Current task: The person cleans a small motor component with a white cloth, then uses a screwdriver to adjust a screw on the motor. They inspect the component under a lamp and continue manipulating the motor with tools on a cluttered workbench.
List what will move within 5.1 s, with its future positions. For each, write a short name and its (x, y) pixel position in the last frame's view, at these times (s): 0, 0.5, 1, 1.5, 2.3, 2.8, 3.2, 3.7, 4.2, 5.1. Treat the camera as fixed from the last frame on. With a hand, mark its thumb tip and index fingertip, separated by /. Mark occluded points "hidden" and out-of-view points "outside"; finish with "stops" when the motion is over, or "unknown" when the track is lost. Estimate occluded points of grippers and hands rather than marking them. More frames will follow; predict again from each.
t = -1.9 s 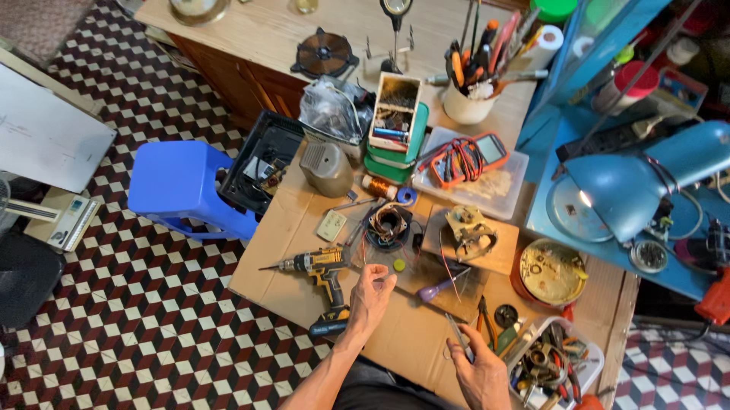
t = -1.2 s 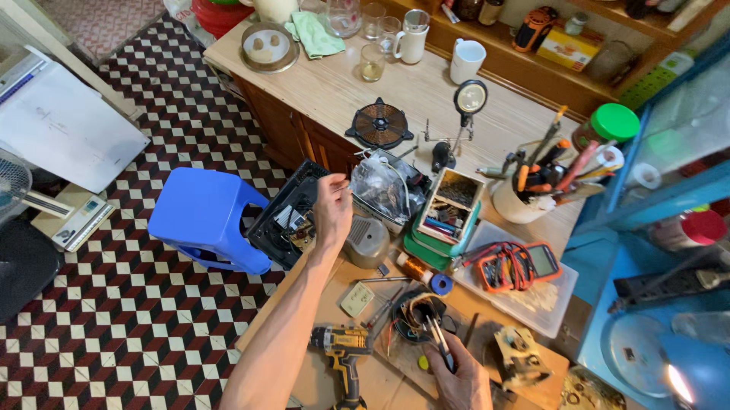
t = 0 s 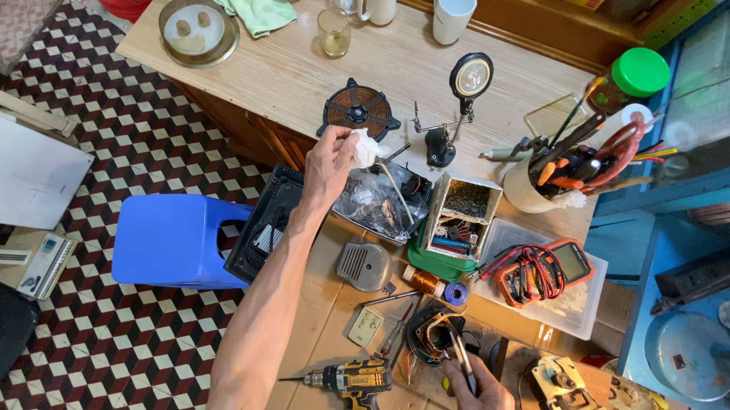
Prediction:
metal tweezers: (462, 359) (495, 374) outside outside outside outside outside outside outside outside
white tissue cloth: (363, 148) (462, 349) outside outside outside outside outside outside outside outside
left hand: (357, 135)/(353, 134) (414, 315)/(423, 307) outside outside outside outside outside outside outside outside
right hand: (447, 360)/(453, 349) (514, 353)/(469, 350) outside outside outside outside outside outside outside outside

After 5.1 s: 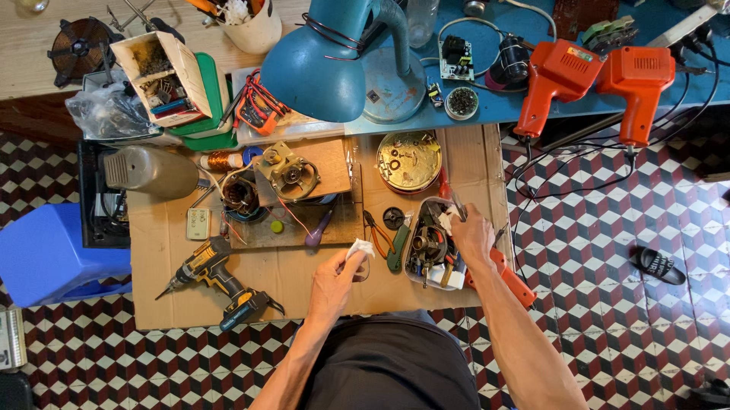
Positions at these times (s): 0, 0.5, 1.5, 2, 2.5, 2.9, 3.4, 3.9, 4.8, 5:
metal tweezers: (459, 207) (457, 211) (323, 221) (316, 208) (305, 185) (303, 183) (316, 193) (307, 182) (312, 195) (308, 191)
small white tissue wad: (360, 249) (357, 233) (312, 210) (301, 197) (294, 174) (293, 173) (297, 174) (295, 173) hidden hidden
left hand: (361, 255)/(365, 253) (353, 235)/(356, 226) (296, 212)/(302, 195) (286, 207)/(280, 187) (280, 153)/(260, 137) (285, 158)/(267, 141) stops
right hand: (454, 216)/(463, 210) (455, 216)/(458, 198) (328, 238)/(331, 226) (322, 219)/(326, 217) (307, 188)/(316, 195) (303, 186)/(313, 194) (308, 182)/(307, 190) (311, 186)/(312, 188) (303, 181)/(305, 184) (310, 180)/(315, 177)

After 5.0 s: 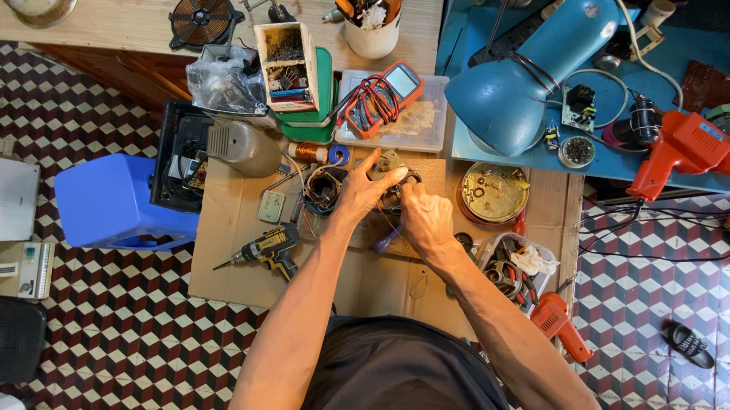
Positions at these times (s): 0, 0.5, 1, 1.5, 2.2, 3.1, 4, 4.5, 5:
metal tweezers: (409, 207) (405, 197) (449, 220) (469, 239) (476, 235) (490, 227) (492, 233) stops
small white tissue wad: hidden (400, 190) (447, 206) (468, 223) (466, 215) (468, 237) (464, 224) stops
left hand: (405, 174)/(375, 149) (404, 174)/(375, 150) (409, 173)/(381, 149) (457, 229)/(448, 207) (456, 212)/(453, 203) (461, 228)/(462, 229) (447, 212)/(454, 218) (468, 233)/(468, 216) (466, 235)/(465, 216)
right hand: (411, 196)/(414, 193) (411, 203)/(404, 211) (459, 225)/(442, 228) (471, 244)/(464, 246) (479, 250)/(480, 247) (478, 236)/(479, 235) (481, 230)/(476, 230) stops

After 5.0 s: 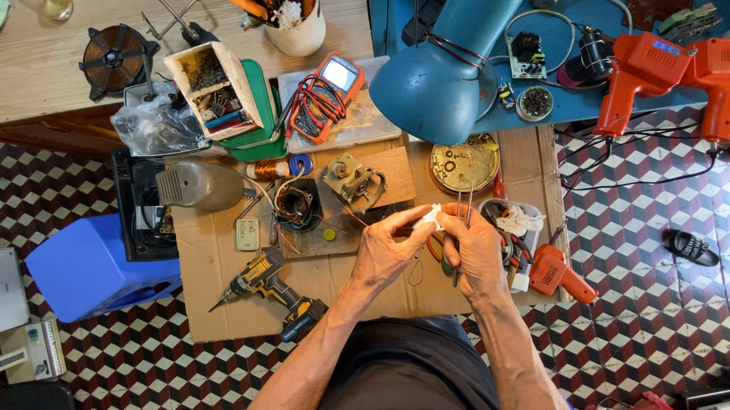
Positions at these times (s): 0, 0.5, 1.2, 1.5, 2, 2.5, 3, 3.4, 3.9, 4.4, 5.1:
metal tweezers: (463, 214) (456, 217) (423, 224) (418, 223) (416, 226) (407, 223) (388, 214) (379, 203) (375, 202) stops
small white tissue wad: (430, 216) (423, 216) (414, 212) (406, 214) (404, 214) (395, 209) (376, 205) (366, 195) stops
left hand: (430, 228)/(427, 205) (410, 218)/(413, 210) (402, 214)/(407, 206) (397, 211)/(406, 199) (394, 215)/(398, 200) (385, 211)/(389, 195) (344, 217)/(341, 199) (353, 170)/(329, 156) (356, 178)/(333, 158) (353, 178)/(331, 160) (361, 185)/(330, 160)
right hand: (443, 215)/(443, 213) (443, 221)/(446, 210) (434, 233)/(424, 223) (422, 236)/(423, 222) (417, 238)/(423, 220) (408, 236)/(414, 223) (392, 221)/(398, 221) (381, 208)/(388, 208) (377, 207)/(385, 209) (372, 205)/(374, 212) (377, 203)/(376, 205)

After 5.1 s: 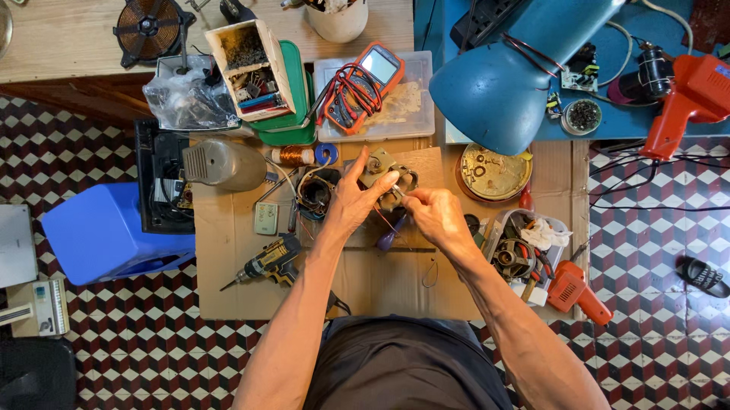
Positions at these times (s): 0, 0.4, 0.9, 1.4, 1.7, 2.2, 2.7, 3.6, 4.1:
metal tweezers: (401, 195) (397, 198) (480, 223) (473, 222) (464, 214) hidden hidden hidden hidden
small white tissue wad: (396, 189) (430, 198) (473, 209) (468, 212) hidden hidden hidden hidden hidden
metal motor housing: (388, 179) (387, 179) (390, 179) (408, 195) (435, 203) (451, 217) (446, 203) (441, 213) (443, 212)
left hand: (395, 178)/(363, 149) (396, 179)/(363, 148) (402, 188)/(368, 151) (386, 181)/(395, 176) (397, 191)/(414, 179) (421, 207)/(436, 185) (413, 189)/(425, 184) (404, 210)/(423, 173) (409, 234)/(416, 157)
right hand: (408, 198)/(405, 200) (403, 200)/(401, 210) (482, 229)/(473, 235) (471, 228)/(475, 227) (476, 225)/(488, 211) (507, 220)/(485, 204) (488, 220)/(484, 189) (463, 238)/(472, 192) (470, 241)/(480, 194)

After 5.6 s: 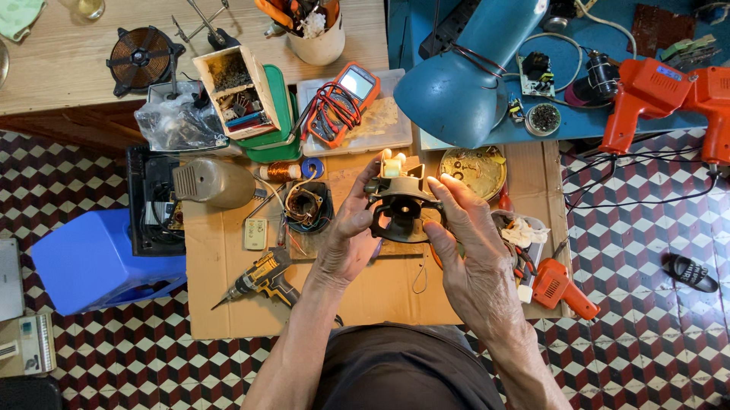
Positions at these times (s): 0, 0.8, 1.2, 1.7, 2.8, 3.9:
left hand: (370, 217)/(384, 157) (363, 217)/(378, 160) (366, 221)/(379, 160) (368, 202)/(394, 177) (388, 214)/(365, 157) (369, 203)/(393, 174)
right hand: (428, 229)/(434, 182) (424, 214)/(428, 172) (431, 217)/(435, 179) (432, 215)/(442, 176) (412, 246)/(461, 169) (417, 240)/(443, 177)

